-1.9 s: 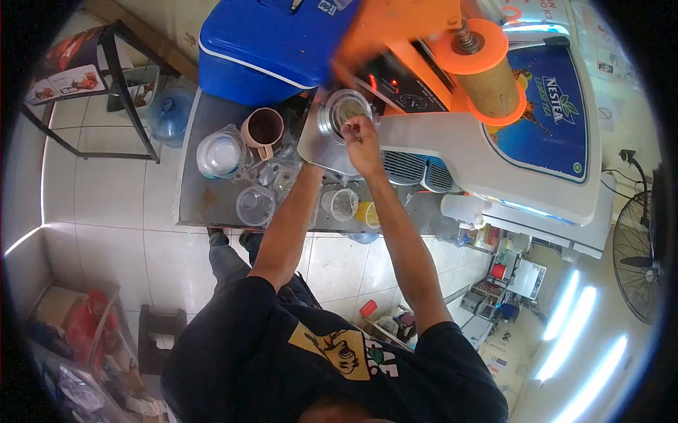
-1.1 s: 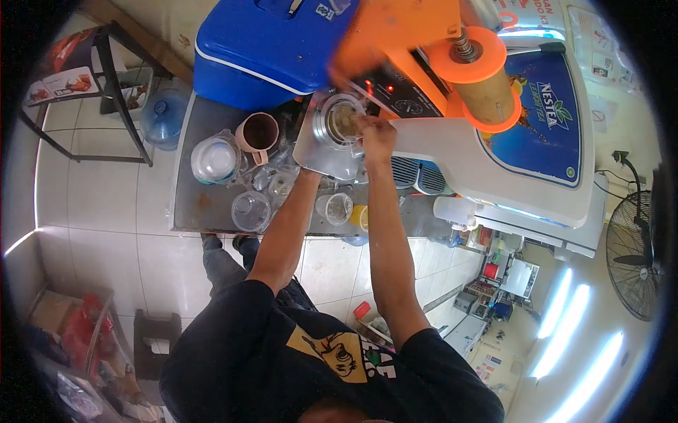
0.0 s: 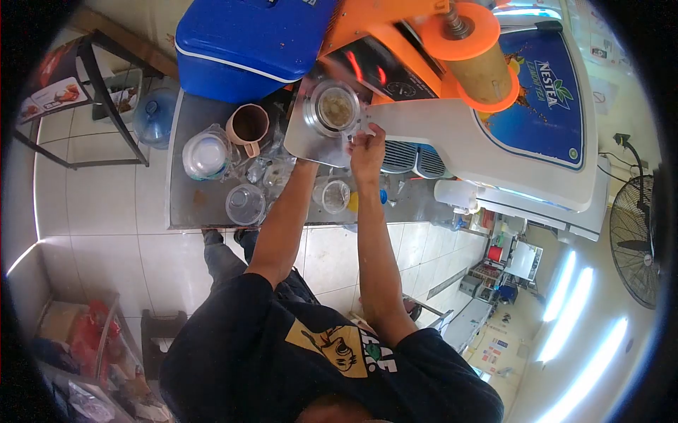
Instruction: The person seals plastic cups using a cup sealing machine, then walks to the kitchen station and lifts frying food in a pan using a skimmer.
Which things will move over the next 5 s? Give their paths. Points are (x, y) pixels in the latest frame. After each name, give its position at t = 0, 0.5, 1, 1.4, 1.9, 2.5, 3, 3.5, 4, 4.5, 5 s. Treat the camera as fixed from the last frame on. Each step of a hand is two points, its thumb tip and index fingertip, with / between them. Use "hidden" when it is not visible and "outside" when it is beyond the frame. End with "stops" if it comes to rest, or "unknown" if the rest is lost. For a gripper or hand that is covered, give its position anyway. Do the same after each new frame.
clear plastic cup of yellow drink: hidden hidden hidden hidden hidden (335, 108) (341, 108) (349, 103) (353, 131) (351, 162) (354, 167)
clear plastic sealing film: (352, 131) (356, 129) (352, 128) (351, 129) (349, 132) (350, 129) (351, 134) (362, 120) (379, 123) (375, 141) (369, 135)
right hand: (356, 133)/(368, 125) (364, 122)/(370, 126) (356, 115)/(359, 111) (359, 110)/(362, 111) (360, 124)/(362, 125) (357, 118)/(359, 119) (359, 116)/(362, 115) (370, 103)/(376, 99) (375, 120)/(385, 118) (369, 145)/(367, 144) (367, 142)/(361, 140)

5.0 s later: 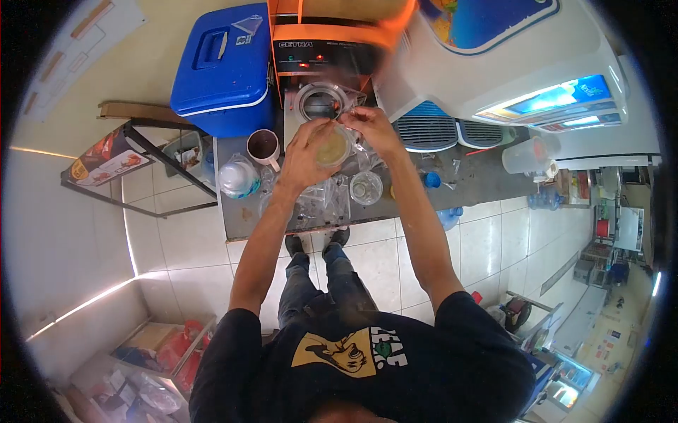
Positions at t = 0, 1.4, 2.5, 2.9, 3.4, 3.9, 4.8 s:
clear plastic sealing film: (345, 114) (342, 125) (344, 137) (347, 140) (345, 141) (345, 135) (355, 101)
left hand: (336, 164)/(335, 123) (339, 163)/(347, 130) (351, 164)/(350, 131) (351, 163)/(350, 133) (350, 163)/(351, 132) (350, 162)/(351, 132) (354, 163)/(346, 121)
right hand: (344, 122)/(342, 122) (346, 132)/(344, 129) (354, 155)/(353, 142) (357, 161)/(354, 141) (362, 150)/(355, 139) (358, 145)/(357, 137) (377, 103)/(381, 87)

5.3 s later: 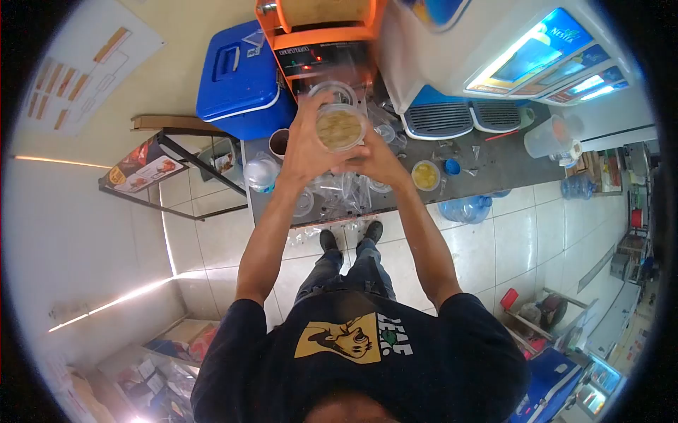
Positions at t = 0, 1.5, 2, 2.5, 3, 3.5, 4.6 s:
clear plastic cup of yellow drink: (339, 128) (395, 201) (453, 198) (449, 183) (456, 184) stops
clear plastic sealing film: (371, 111) (371, 111) (371, 111) (371, 111) (371, 111) (378, 105) (297, 111)
left hand: (364, 152)/(330, 92) (340, 195)/(345, 172) (367, 202)/(362, 173) (374, 205)/(361, 179) (406, 165)/(417, 153) (415, 113)/(415, 109) (294, 117)/(293, 112)
right hand: (335, 171)/(343, 112) (376, 221)/(413, 189) (442, 200)/(472, 191) (442, 189)/(468, 173) (417, 187)/(437, 153) (416, 186)/(427, 159) (416, 176)/(426, 150)

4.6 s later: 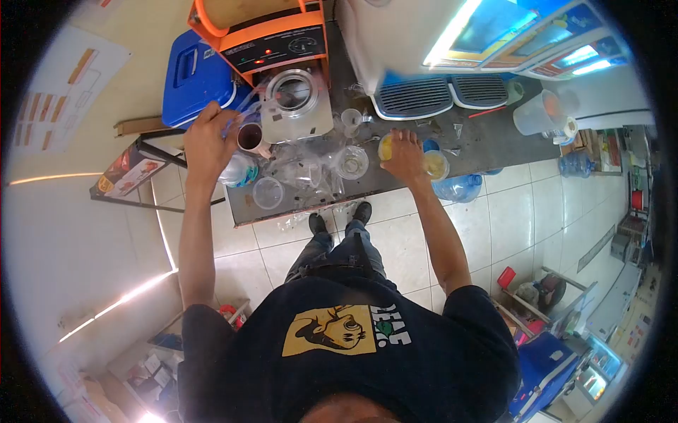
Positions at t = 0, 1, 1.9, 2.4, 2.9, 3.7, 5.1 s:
clear plastic cup of yellow drink: (389, 148) (279, 91) (283, 88) stops
clear plastic sealing film: (250, 108) (195, 94) (208, 108) (257, 129) (292, 117) (294, 113) (294, 94)
left hand: (236, 121)/(235, 115) (165, 106)/(163, 101) (180, 125)/(180, 122) (223, 161)/(223, 156) (262, 223)/(259, 195) (269, 122)/(265, 128) (267, 95)/(264, 100)
right hand: (385, 161)/(395, 132) (268, 103)/(287, 73) (265, 94)/(289, 76) (291, 107)/(302, 87) (298, 111)/(300, 115) (318, 133)/(325, 137) (304, 81)/(308, 70)

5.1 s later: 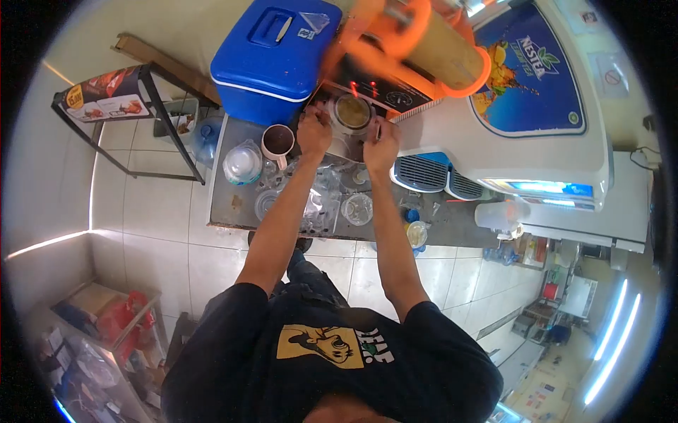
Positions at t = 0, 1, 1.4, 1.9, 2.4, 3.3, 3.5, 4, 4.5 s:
metal sliding cup tray of the sealer: (347, 129) (347, 129) (334, 130) (337, 124) (345, 108) (346, 100) (347, 103) (347, 104) (351, 99)
left hand: (326, 113)/(319, 115) (345, 170)/(342, 172) (336, 154)/(337, 153) (337, 149)/(343, 150) (340, 125)/(342, 127) (350, 114)/(353, 109) (344, 112)/(350, 109) (344, 114)/(349, 114) (351, 117)/(353, 120)
right hand: (375, 126)/(382, 118) (484, 120)/(504, 118) (507, 74)/(525, 70) (486, 116)/(495, 104) (475, 147)/(487, 127) (515, 94)/(532, 75) (566, 28)/(575, 27) (519, 6)/outside (531, 4)/outside

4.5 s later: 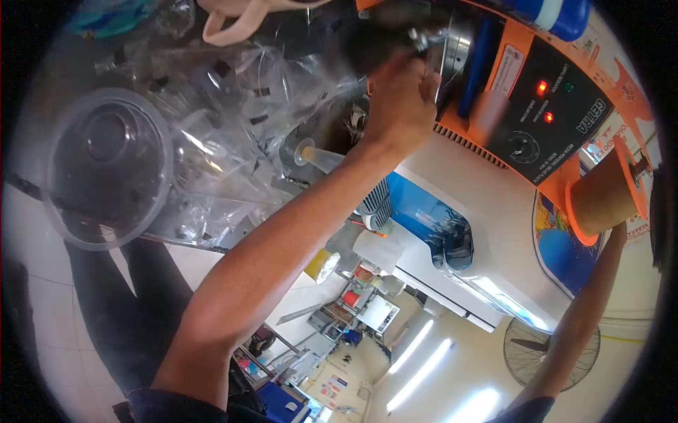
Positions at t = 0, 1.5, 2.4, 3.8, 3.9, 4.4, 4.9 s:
metal sliding cup tray of the sealer: (445, 58) (451, 50) (451, 50) (561, 167) (561, 167) hidden hidden
sealer lever with black grip: hidden hidden hidden (595, 269) (596, 271) (546, 265) (535, 260)
left hand: (434, 81)/(425, 84) (442, 69)/(431, 71) (445, 67)/(432, 72) (646, 188)/(644, 170) (643, 197)/(638, 175) (653, 189)/(647, 161) (651, 187)/(647, 155)
right hand: (603, 191)/(605, 181) (600, 240)/(604, 236) (599, 236)/(605, 233) (597, 289)/(598, 279) (598, 288)/(597, 280) (523, 332)/(519, 314) (521, 320)/(514, 307)

